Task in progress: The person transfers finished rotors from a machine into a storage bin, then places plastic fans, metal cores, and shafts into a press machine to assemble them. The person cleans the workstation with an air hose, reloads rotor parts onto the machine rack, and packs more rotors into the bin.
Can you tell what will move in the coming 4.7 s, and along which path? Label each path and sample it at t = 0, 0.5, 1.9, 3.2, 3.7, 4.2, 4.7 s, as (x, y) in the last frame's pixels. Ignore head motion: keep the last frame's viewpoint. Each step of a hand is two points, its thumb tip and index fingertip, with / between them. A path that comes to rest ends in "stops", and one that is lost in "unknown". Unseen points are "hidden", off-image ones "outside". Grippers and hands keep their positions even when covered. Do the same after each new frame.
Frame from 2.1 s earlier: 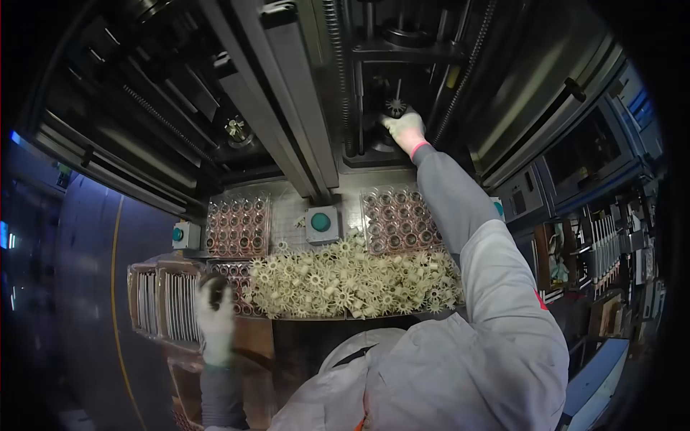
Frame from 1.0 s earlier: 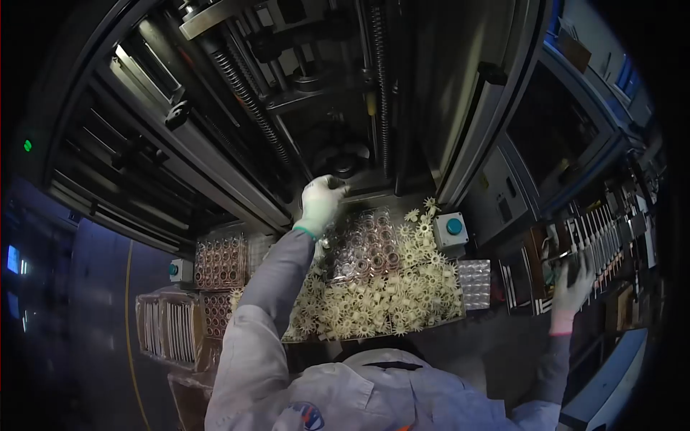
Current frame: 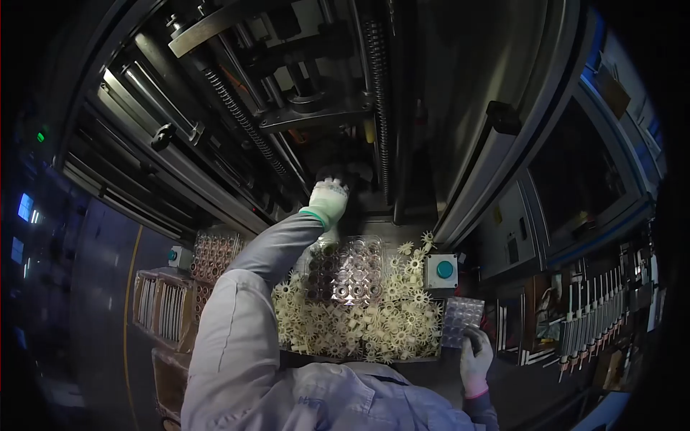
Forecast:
slotted metal rotor core: hidden hidden (198, 370) (291, 188) hidden hidden hidden
white plastic fan: hidden (442, 308) (373, 277) hidden hidden hidden hidden
white plastic fan: hidden hidden hidden hidden (421, 284) (331, 155) (347, 153)
left hand: (342, 197)/(343, 190) (340, 204)/(342, 184) (197, 370)/(195, 368) (298, 199)/(286, 169) (321, 160)/(333, 127) (247, 312)/(246, 290) (167, 306)/(161, 297)
right hand: (468, 339)/(468, 332) (445, 314)/(446, 304) (371, 267)/(378, 259) (395, 258)/(395, 253) (419, 284)/(423, 274) (333, 149)/(339, 146) (345, 149)/(349, 145)

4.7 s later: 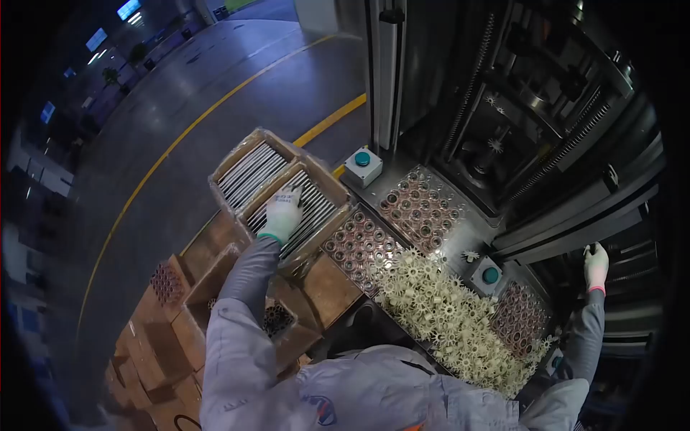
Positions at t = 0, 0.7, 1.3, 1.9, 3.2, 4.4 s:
assembled rotor with shaft: (495, 147) (495, 147) hidden hidden (494, 147) outside
steel shaft: hidden hidden (539, 243) (606, 179) hidden (584, 224)
left hand: (299, 206)/(298, 189) (276, 207)/(272, 193) (565, 288)/(559, 282) (636, 209)/(628, 207) (317, 254)/(318, 247) (426, 232)/(421, 223)
right hand: (589, 245)/(589, 243) (591, 248)/(592, 247) (573, 311)/(581, 296) (519, 413)/(525, 406) (478, 152)/(492, 160) (568, 427)/(573, 429)

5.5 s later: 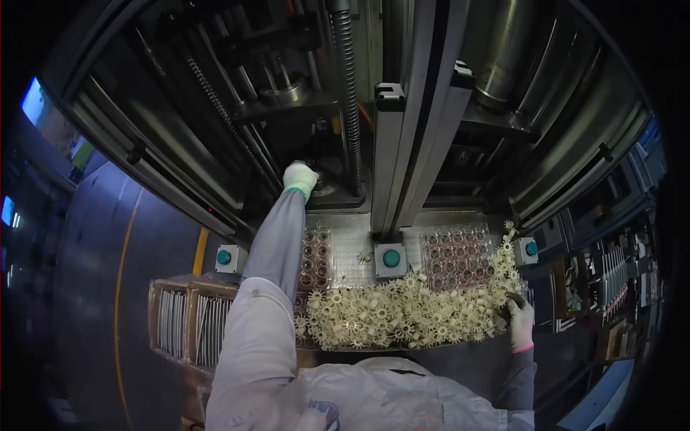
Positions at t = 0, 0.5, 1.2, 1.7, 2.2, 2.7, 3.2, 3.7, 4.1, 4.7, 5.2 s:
slotted metal rotor core: hidden hidden hidden hidden hidden hidden (212, 402) (265, 183) (308, 157) (308, 160) (309, 163)
white plastic fan: hidden hidden (449, 282) (400, 299) (372, 310) (302, 147) hidden hidden hidden hidden hidden
white plastic fan: hidden hidden hidden hidden hidden hidden hidden (378, 277) (369, 263) (333, 200) (307, 154)
left hand: (317, 174)/(306, 171) (316, 171)/(309, 173) (248, 250)/(234, 232) (246, 427)/(229, 424) (260, 412)/(246, 413) (249, 392)/(239, 385) (221, 401)/(202, 393) (284, 191)/(262, 169) (297, 173)/(298, 143) (198, 348)/(190, 336) (243, 313)/(236, 300)
right hand: (509, 300)/(507, 295) (509, 304)/(506, 299) (461, 282)/(458, 274) (408, 299)/(402, 293) (381, 310)/(377, 303) (310, 145)/(313, 139) (352, 253)/(355, 252) (387, 270)/(386, 266) (380, 257)/(377, 248) (314, 142)/(316, 138) (333, 275)/(322, 254)

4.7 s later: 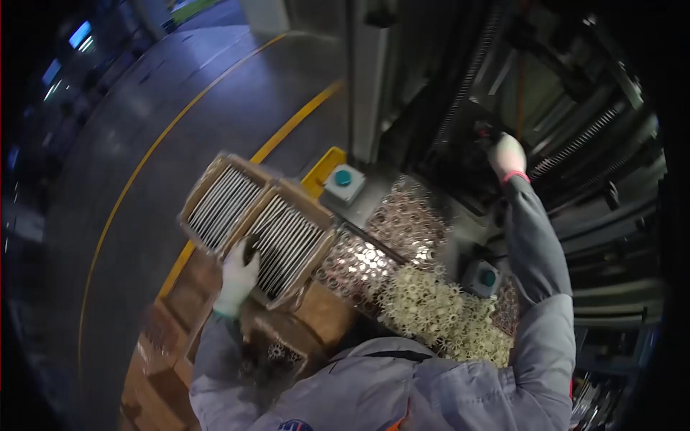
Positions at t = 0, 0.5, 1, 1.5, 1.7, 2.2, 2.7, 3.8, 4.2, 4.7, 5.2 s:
assembled rotor with shaft: (574, 240) (574, 240) (574, 240) (574, 240) (574, 240) (574, 240) (574, 240) (580, 400) (574, 407) hidden hidden
copper commutator ring: hidden hidden hidden hidden hidden hidden hidden (537, 342) (556, 318) hidden hidden
white plastic fan: (492, 204) (485, 149) (485, 149) (485, 149) (485, 149) (485, 149) (485, 149) hidden hidden hidden hidden
steel shaft: hidden hidden (281, 247) (514, 87) (518, 78) (509, 89) (509, 89) hidden hidden hidden hidden
left hand: (254, 254)/(252, 237) (318, 242)/(317, 224) (288, 267)/(281, 253) (529, 102)/(515, 113) (536, 86)/(530, 95) (523, 115)/(513, 89) (344, 190)/(322, 163) (521, 331)/(522, 323) (541, 308)/(538, 304) (552, 244)/(544, 227) (538, 228)/(534, 216)
right hand: (493, 143)/(493, 140) (460, 267)/(462, 243) (521, 331)/(522, 319) (513, 339)/(513, 331) (506, 354)/(506, 347) (512, 347)/(512, 338) (541, 319)/(544, 308) (573, 403)/(574, 407) (575, 406)/(586, 404) (544, 385)/(548, 378) (530, 394)/(534, 388)

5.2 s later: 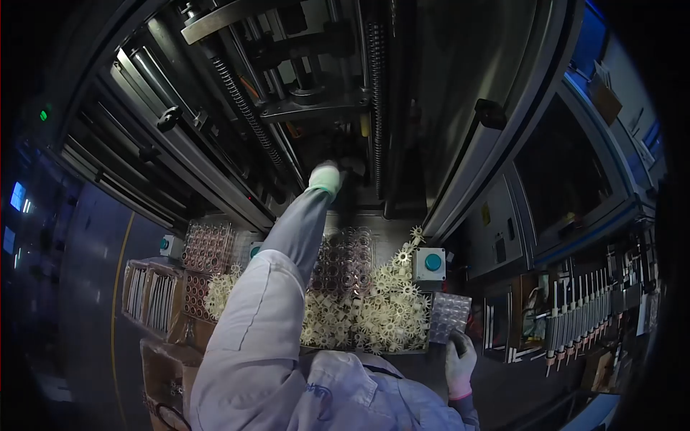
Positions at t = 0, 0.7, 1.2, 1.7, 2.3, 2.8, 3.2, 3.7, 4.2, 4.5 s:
slotted metal rotor core: hidden hidden hidden (176, 383) (134, 355) (287, 162) hidden hidden hidden hidden
white plastic fan: hidden hidden hidden (295, 306) (326, 143) hidden hidden hidden hidden hidden
white plastic fan: hidden hidden hidden hidden hidden hidden hidden hidden (246, 277) (299, 206)
left hand: (339, 171)/(330, 165) (271, 243)/(263, 221) (185, 388)/(176, 386) (180, 384)/(167, 381) (142, 360)/(133, 350) (300, 171)/(288, 148) (311, 168)/(332, 144) (159, 295)/(160, 287) (155, 288)/(154, 284) (152, 306)/(148, 300)
right hand: (452, 345)/(454, 335) (419, 267)/(439, 238) (309, 306)/(317, 294) (292, 310)/(297, 300) (327, 143)/(332, 141) (353, 237)/(354, 228) (411, 286)/(411, 278) (237, 294)/(231, 281) (248, 275)/(250, 269) (304, 205)/(314, 196)

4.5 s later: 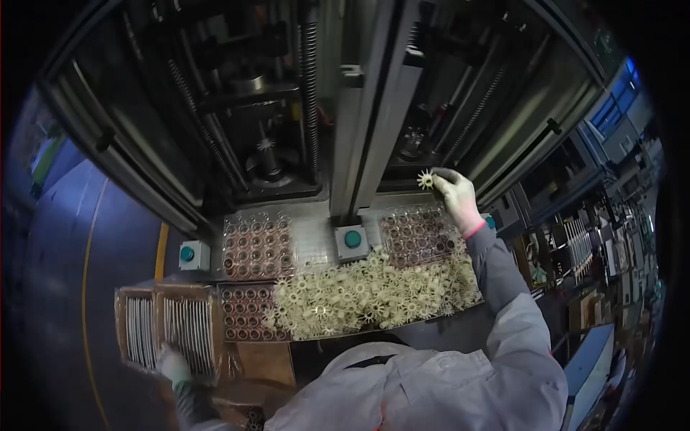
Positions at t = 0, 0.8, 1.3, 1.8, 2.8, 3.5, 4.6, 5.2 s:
assembled rotor with shaft: (266, 148) hidden hidden hidden (266, 141) (560, 244) hidden hidden
copper commutator ring: hidden hidden hidden hidden hidden (287, 261) (270, 172) (272, 171)
white plastic fan: (426, 179) (410, 138) (410, 138) (410, 138) (410, 138) (410, 138) hidden hidden
steel shaft: hidden (420, 133) (434, 65) (449, 81) (449, 81) (449, 81) hidden hidden
left hand: (170, 345)/(161, 338) (419, 158)/(412, 169) (436, 68)/(434, 76) (458, 214)/(467, 184) (229, 339)/(222, 330) (287, 264)/(283, 255) (274, 170)/(268, 174) (274, 169)/(266, 169)
right hand: (435, 176)/(433, 171) (459, 178)/(455, 151) (496, 292)/(499, 280) (484, 234)/(491, 212) (247, 151)/(260, 142) (554, 253)/(561, 253) (465, 268)/(465, 249) (455, 268)/(450, 252)

